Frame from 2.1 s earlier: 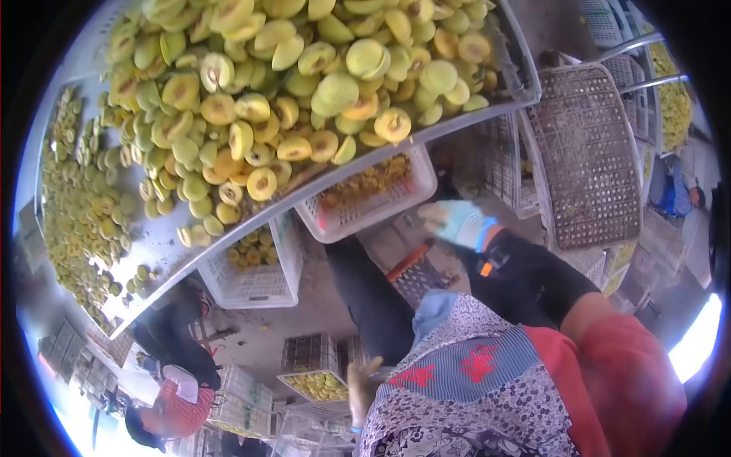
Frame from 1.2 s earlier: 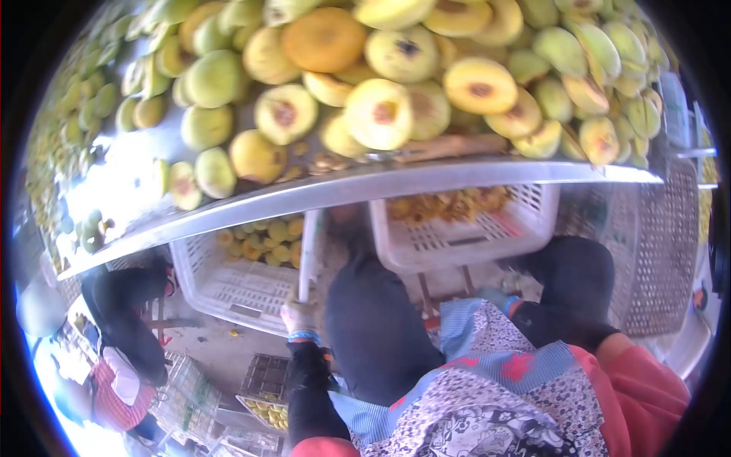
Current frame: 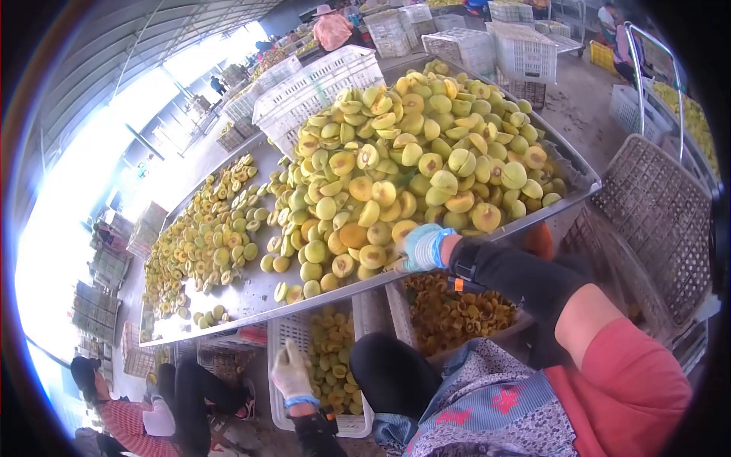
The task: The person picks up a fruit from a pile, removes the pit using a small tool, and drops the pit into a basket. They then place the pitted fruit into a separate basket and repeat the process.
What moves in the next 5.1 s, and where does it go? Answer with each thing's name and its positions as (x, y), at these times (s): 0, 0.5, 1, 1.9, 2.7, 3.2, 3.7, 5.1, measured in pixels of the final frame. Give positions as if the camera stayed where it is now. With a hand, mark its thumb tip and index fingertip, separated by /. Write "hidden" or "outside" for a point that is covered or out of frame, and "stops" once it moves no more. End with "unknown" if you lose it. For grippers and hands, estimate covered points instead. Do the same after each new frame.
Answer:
wooden-handled pitting tool: hidden (435, 232) (436, 257) (434, 287) (428, 291) (429, 282) (452, 252) (428, 278)
yellow-green peach half: hidden (328, 200) (421, 245) (438, 259) hidden hidden hidden hidden
orange peach half: (339, 241) (339, 241) (339, 241) (339, 241) (339, 241) (352, 236) (379, 238) (428, 259)
left hand: (297, 341)/(298, 347) (343, 201)/(321, 193) (393, 227)/(416, 215) (417, 236)/(444, 249) (308, 277)/(298, 278) (366, 243)/(346, 224) (375, 225)/(369, 220) (410, 235)/(429, 238)
right hand: (398, 266)/(411, 254) (454, 239)/(450, 244) (463, 282)/(470, 260) (445, 288)/(437, 282) (437, 287)/(436, 300) (440, 282)/(440, 272) (462, 255)/(463, 246) (439, 277)/(436, 272)

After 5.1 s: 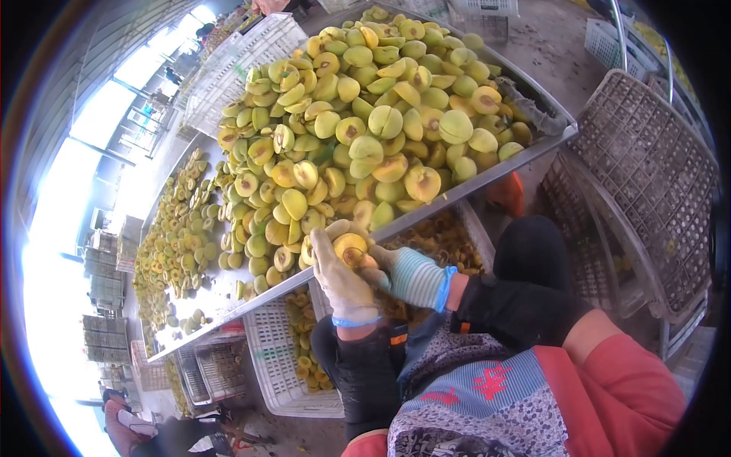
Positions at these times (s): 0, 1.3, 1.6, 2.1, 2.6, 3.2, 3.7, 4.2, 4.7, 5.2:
wooden-handled pitting tool: (365, 262) (374, 262) (365, 257) (350, 264) hidden hidden (385, 283) (376, 231) (372, 239) (373, 250)
yellow peach half: hidden hidden (240, 243) (325, 263) (321, 277) (344, 280) hidden hidden hidden hidden
yellow-green peach half: hidden hidden hidden hidden hidden hidden hidden (289, 198) (344, 233) (354, 240)
left hand: (315, 233)/(343, 229) (268, 247)/(256, 229) (251, 236)/(241, 233) (292, 248)/(314, 233) (290, 267)/(313, 264) (314, 251)/(352, 263) (240, 291)/(239, 295) (283, 191)/(278, 184) (343, 230)/(322, 211) (325, 225)/(344, 216)
right hand: (363, 271)/(365, 261) (371, 263)/(383, 281) (366, 265)/(368, 270) (348, 273)/(350, 260) (348, 290)/(341, 275) (350, 290)/(377, 318) (382, 272)/(391, 305) (374, 239)/(376, 255) (368, 246)/(370, 245) (368, 255)/(375, 251)

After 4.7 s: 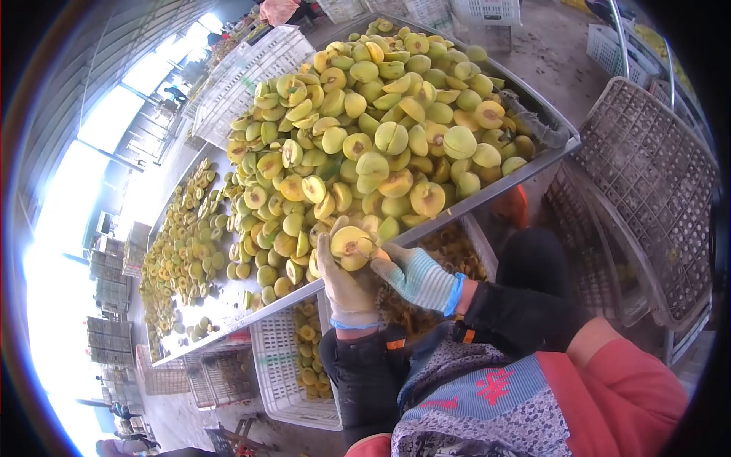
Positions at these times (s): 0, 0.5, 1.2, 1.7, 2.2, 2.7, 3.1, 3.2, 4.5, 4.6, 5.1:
wooden-handled pitting tool: (378, 254) (379, 264) hidden hidden hidden hidden (394, 294) (385, 281) (377, 269) (379, 269) (376, 275)
yellow-green peach half: (351, 248) (360, 255) (368, 260) (375, 278) (374, 281) (367, 284) (273, 335) hidden hidden hidden hidden
left hand: (349, 245)/(329, 226) (332, 240)/(350, 231) (337, 238)/(355, 240) (357, 245)/(383, 268) (355, 247)/(385, 273) (323, 255)/(357, 259) (243, 322)/(249, 318) (241, 304)/(242, 306) (328, 249)/(355, 234) (327, 251)/(355, 234) (336, 255)/(356, 235)
right hand: (374, 261)/(375, 259) (373, 269)/(380, 265) (375, 293)/(378, 289) (373, 297)/(374, 297) (370, 298)/(369, 299) (367, 312)/(365, 315) (388, 283)/(400, 313) (383, 276)/(391, 305) (374, 275)/(378, 277) (374, 273)/(375, 275) (371, 283)/(368, 294)

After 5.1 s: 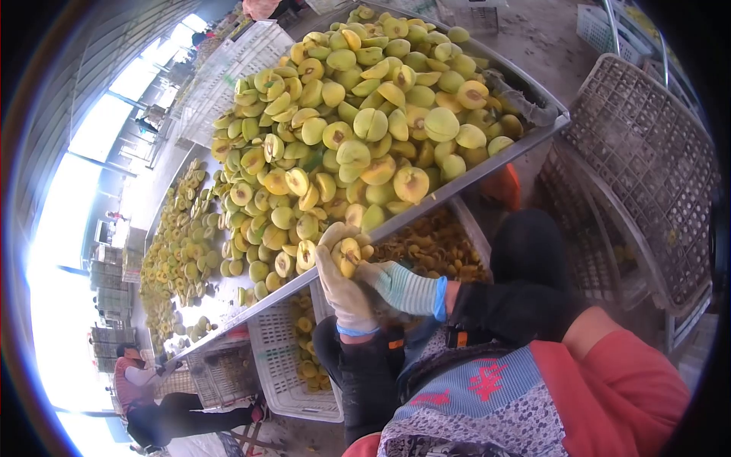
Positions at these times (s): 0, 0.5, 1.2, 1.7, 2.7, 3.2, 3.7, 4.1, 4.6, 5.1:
wooden-handled pitting tool: (361, 265) (373, 288) (377, 281) (364, 246) (366, 261) (368, 264) (376, 262) (376, 277) (385, 291) (381, 270)
yellow peach half: (346, 256) (355, 270) hidden hidden hidden hidden hidden hidden hidden hidden
yellow peach half: hidden hidden hidden (296, 229) (347, 254) (354, 257) (363, 260) (353, 266) (342, 264) (342, 260)
left hand: (317, 247)/(338, 225) (325, 239)/(353, 235) (245, 287)/(240, 291) (295, 217)/(291, 210) (309, 242)/(344, 226) (317, 240)/(351, 231) (330, 238)/(365, 236) (327, 232)/(353, 249) (305, 242)/(329, 246) (317, 241)/(333, 234)
right hand: (355, 273)/(354, 284) (362, 278)/(382, 308) (372, 268)/(386, 303) (361, 252)/(365, 270) (359, 266)/(358, 274) (362, 267)/(358, 277) (370, 264)/(366, 272) (369, 272)/(397, 306) (376, 280)/(401, 316) (376, 274)/(388, 274)

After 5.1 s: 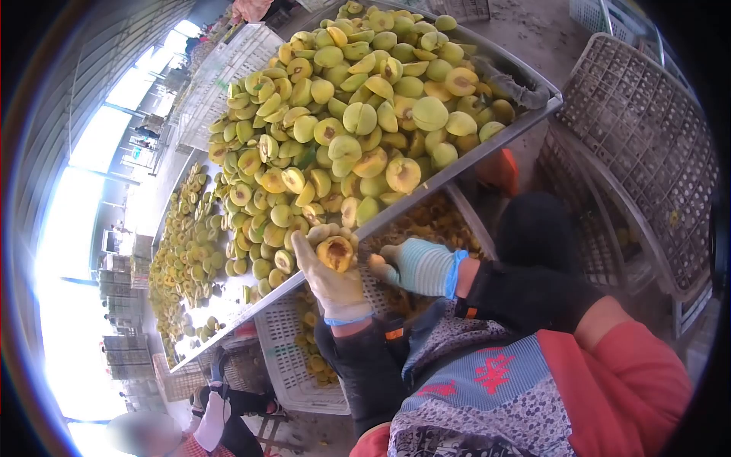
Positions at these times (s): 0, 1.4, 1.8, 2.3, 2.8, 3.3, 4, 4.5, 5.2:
wooden-handled pitting tool: (376, 262) (345, 258) (346, 262) (341, 270) (354, 268) (359, 270) (356, 271) (366, 271) (382, 269)
yellow-green peach half: hidden (317, 255) (317, 262) (327, 270) (337, 266) (337, 270) (340, 263) (347, 255) (276, 298)
left hand: (310, 236)/(326, 228) (287, 246)/(299, 236) (287, 258)/(300, 246) (301, 257)/(314, 253) (304, 250)/(322, 245) (311, 249)/(331, 246) (311, 244)/(336, 243) (319, 236)/(348, 239) (249, 288)/(261, 283)
right hand: (370, 266)/(383, 265) (345, 267)/(350, 258) (340, 270)/(348, 269) (337, 273)/(347, 296) (348, 272)/(353, 285) (348, 274)/(355, 277) (347, 274)/(353, 291) (354, 260)/(367, 296) (378, 259)/(386, 288)

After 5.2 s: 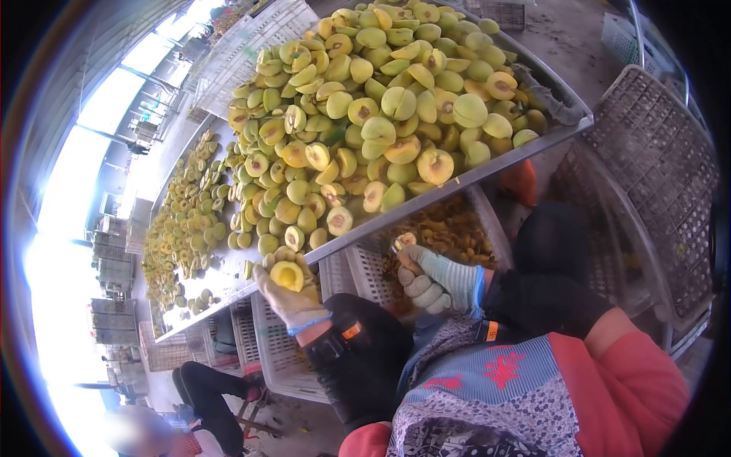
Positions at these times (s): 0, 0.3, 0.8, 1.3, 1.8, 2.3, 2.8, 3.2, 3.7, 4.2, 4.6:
wooden-handled pitting tool: (407, 258) (391, 245) (364, 246) (366, 254) (370, 244) (372, 257) (373, 258) (384, 267) (388, 252) (372, 240) (378, 244)
yellow-green peach half: hidden hidden (282, 216) (341, 235) (351, 238) (354, 248) (360, 247) (356, 245) hidden hidden hidden
yellow peach half: hidden hidden hidden hidden hidden hidden hidden hidden hidden (330, 226) (360, 234)
left hand: (259, 263)/(272, 259) (272, 235)/(260, 241) (295, 204)/(294, 206) (303, 220)/(335, 214) (314, 224)/(341, 215) (314, 231)/(345, 223) (327, 221)/(357, 230) (317, 217)/(338, 232) (295, 214)/(276, 229) (318, 213)/(323, 203) (325, 221)/(351, 207)
right hand: (404, 247)/(410, 278) (389, 242)/(396, 272) (360, 252)/(362, 249) (364, 259)/(370, 247) (364, 250)/(371, 250) (364, 260)/(367, 264) (367, 261)/(370, 278) (382, 258)/(402, 289) (384, 242)/(392, 276) (368, 246)/(371, 250) (371, 245)/(373, 257)

